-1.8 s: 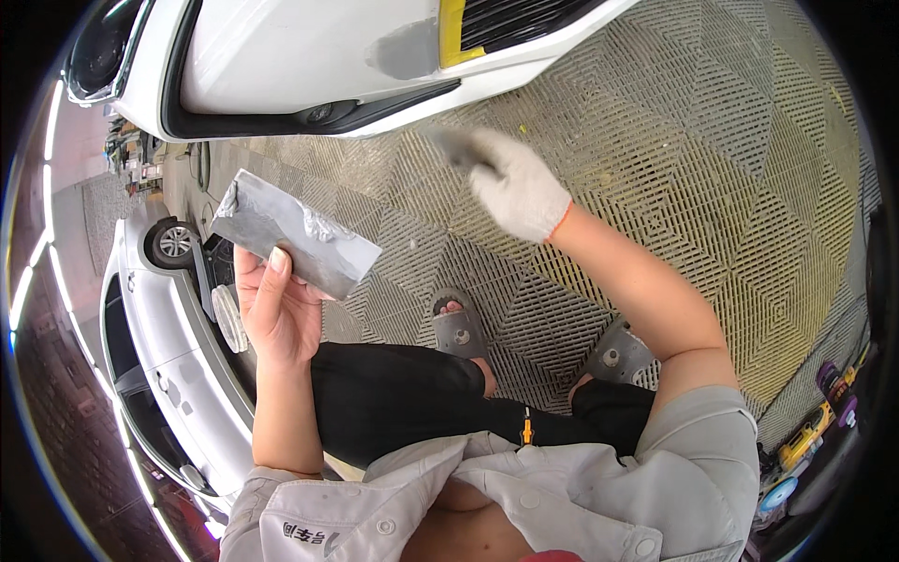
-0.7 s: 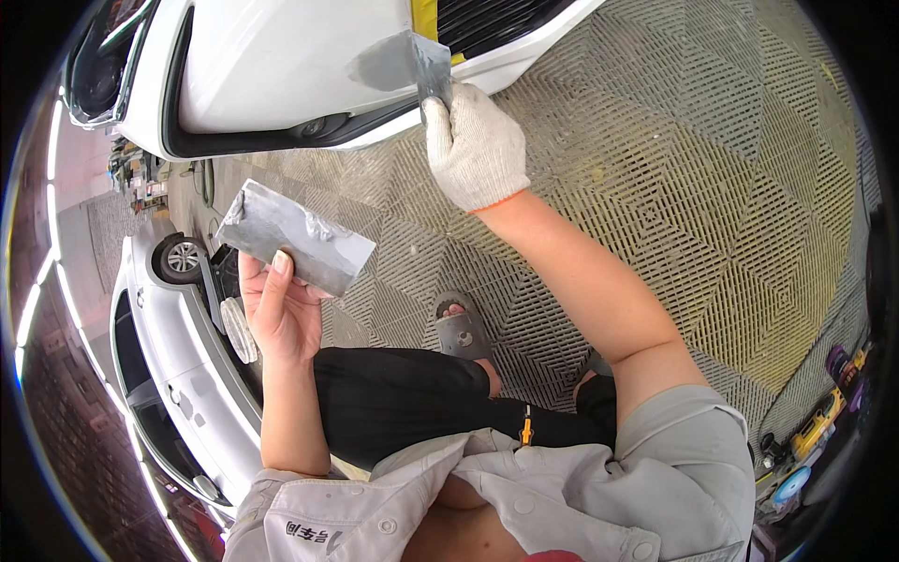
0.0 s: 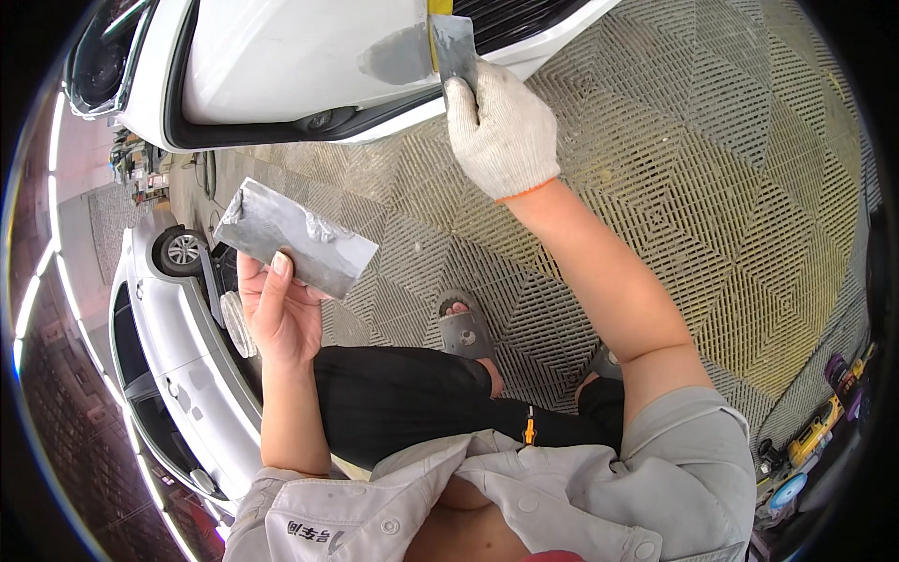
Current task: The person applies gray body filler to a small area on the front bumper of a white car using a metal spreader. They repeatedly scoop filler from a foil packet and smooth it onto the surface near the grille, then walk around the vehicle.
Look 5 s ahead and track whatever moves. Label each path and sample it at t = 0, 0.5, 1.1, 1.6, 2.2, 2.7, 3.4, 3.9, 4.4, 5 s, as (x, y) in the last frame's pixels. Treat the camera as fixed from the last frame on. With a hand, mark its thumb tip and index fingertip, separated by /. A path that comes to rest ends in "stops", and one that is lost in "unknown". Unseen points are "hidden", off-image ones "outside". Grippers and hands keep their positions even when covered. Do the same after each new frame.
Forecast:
wide metal filler holding plate: (296, 236) (298, 237) (299, 237) (300, 236) (299, 237) (305, 232) (324, 216) stops
metal filler spreader: (455, 59) (449, 65) (449, 74) (446, 73) (445, 75) (448, 72) (435, 79) (427, 87) (461, 100) (433, 95)
left hand: (277, 271)/(263, 215) (278, 272)/(264, 214) (279, 271)/(264, 214) (281, 269)/(269, 214) (282, 267)/(270, 215) (287, 263)/(274, 208) (303, 232)/(292, 193) (310, 227)/(296, 188) stops
right hand: (454, 87)/(458, 76) (449, 95)/(456, 92) (447, 105)/(459, 100) (445, 106)/(461, 108) (446, 106)/(457, 114) (455, 103)/(467, 104) (447, 111)/(454, 106) (445, 121)/(447, 106) (473, 129)/(472, 115) (456, 124)/(457, 90)

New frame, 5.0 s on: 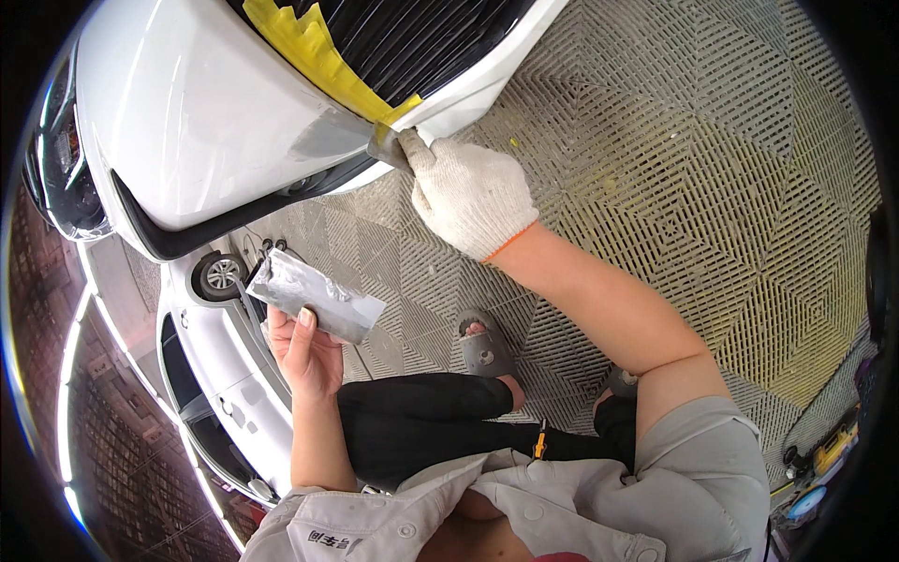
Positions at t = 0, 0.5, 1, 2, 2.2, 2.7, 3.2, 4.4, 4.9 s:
wide metal filler holding plate: (316, 295) (312, 299) (306, 307) (294, 318) (294, 323) (290, 326) (290, 326) (296, 331) (372, 356)
metal filler spreader: (392, 149) (390, 151) (387, 144) (398, 136) (400, 134) (398, 136) (397, 131) (423, 156) (422, 315)
left hand: (302, 314)/(285, 274) (298, 319)/(281, 278) (292, 326)/(276, 287) (281, 335)/(267, 301) (280, 340)/(266, 306) (279, 345)/(262, 309) (279, 346)/(261, 308) (285, 349)/(270, 315) (358, 361)/(357, 336)
right hand: (422, 175)/(418, 135) (419, 180)/(411, 138) (414, 182)/(418, 157) (413, 164)/(433, 158) (413, 164)/(429, 151) (409, 169)/(414, 138) (411, 162)/(425, 149) (436, 176)/(425, 131) (407, 310)/(410, 295)

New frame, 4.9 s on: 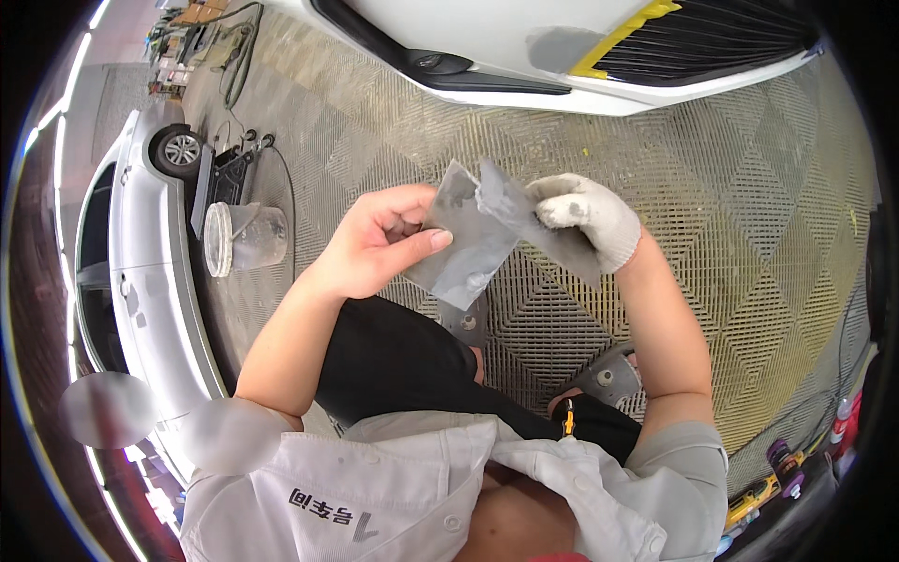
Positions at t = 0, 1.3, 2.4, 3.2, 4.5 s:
wide metal filler holding plate: (464, 239) (399, 151) (432, 162) (433, 172) (434, 175)
metal filler spreader: (534, 222) (485, 196) (587, 109) (573, 92) (582, 93)
left hand: (443, 238)/(458, 210) (394, 166)/(373, 128) (420, 158)/(417, 122) (422, 168)/(419, 128) (423, 172)/(421, 133)
right hand: (543, 205)/(513, 204) (499, 226)/(481, 187) (587, 128)/(578, 90) (577, 117)/(567, 79) (586, 111)/(571, 80)

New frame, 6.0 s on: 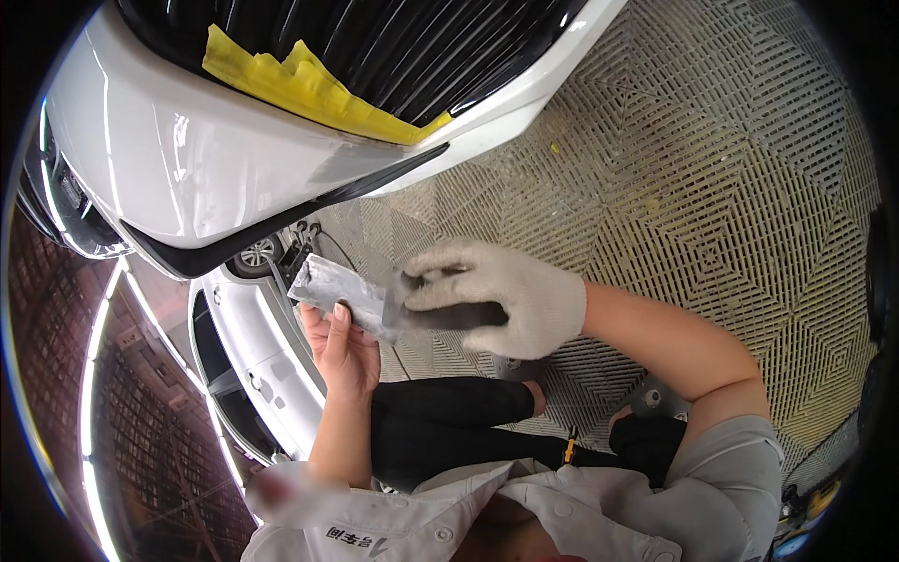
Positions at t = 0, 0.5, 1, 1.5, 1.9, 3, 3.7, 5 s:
wide metal filler holding plate: (344, 295) (346, 287) (338, 290) (341, 292) (342, 292) (336, 306) (345, 303) (331, 318)
metal filler spreader: (442, 313) (439, 264) (452, 181) (431, 167) (432, 177) (450, 186) (429, 159) (440, 323)
left hand: (335, 310)/(311, 275) (340, 299)/(321, 283) (329, 304)/(303, 281) (332, 306)/(308, 282) (333, 307)/(308, 283) (324, 321)/(300, 286) (332, 318)/(307, 284) (321, 330)/(296, 290)
right hand: (475, 334)/(418, 297) (474, 296)/(435, 268) (467, 219)/(440, 169) (443, 204)/(422, 160) (443, 211)/(415, 159) (473, 233)/(435, 174) (434, 187)/(420, 146) (472, 353)/(417, 315)

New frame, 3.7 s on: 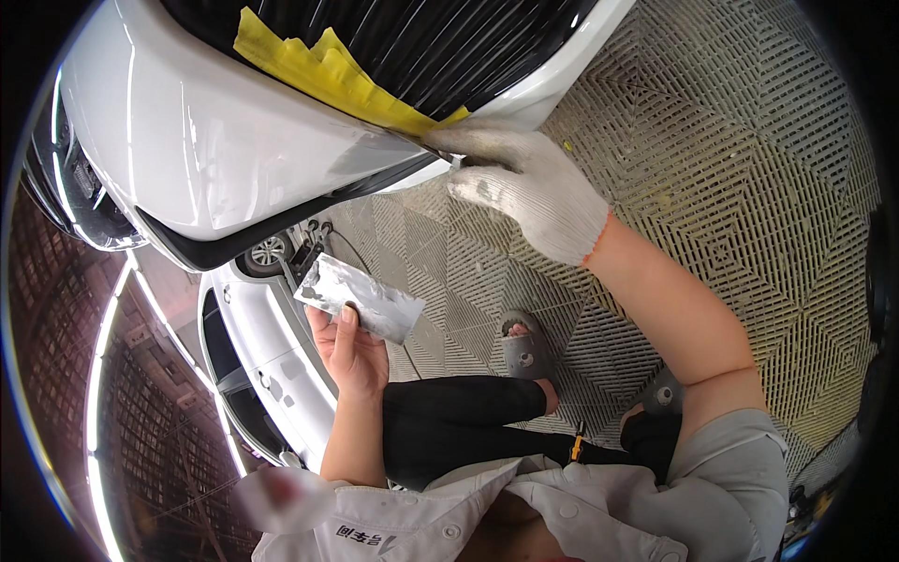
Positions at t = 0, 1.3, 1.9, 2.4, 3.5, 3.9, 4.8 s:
wide metal filler holding plate: (360, 298) (345, 312) (361, 302) (367, 305) (305, 314) (296, 327) (438, 362)
metal filler spreader: (447, 153) (456, 317) (461, 304) (451, 301) (400, 317) (403, 326) (424, 308)
left hand: (346, 312)/(322, 278) (335, 324)/(310, 284) (347, 315)/(325, 282) (347, 317)/(341, 288) (310, 329)/(307, 311) (305, 342)/(304, 331) (422, 355)/(427, 349)
right hand: (452, 180)/(437, 140) (487, 347)/(433, 309) (485, 323)/(441, 292) (466, 323)/(429, 291) (395, 309)/(403, 304) (400, 323)/(410, 322) (421, 301)/(439, 299)

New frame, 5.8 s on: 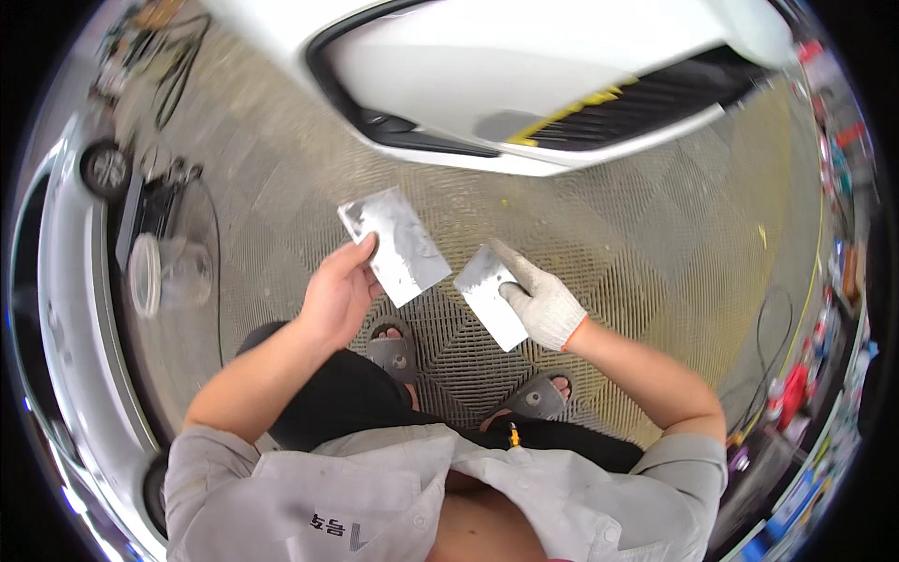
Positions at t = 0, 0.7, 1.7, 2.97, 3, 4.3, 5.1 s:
wide metal filler holding plate: (395, 246) (575, 273) (620, 287) (797, 427) (807, 423) hidden hidden
metal filler spreader: (494, 295) (560, 324) (583, 299) (759, 477) (772, 476) hidden hidden
left hand: (369, 235)/(393, 235) (474, 253)/(463, 196) unknown
right hand: (505, 287)/(497, 260) (570, 312)/(559, 316) (603, 298)/(584, 300) (784, 454)/(763, 442) (797, 451)/(777, 442) unknown

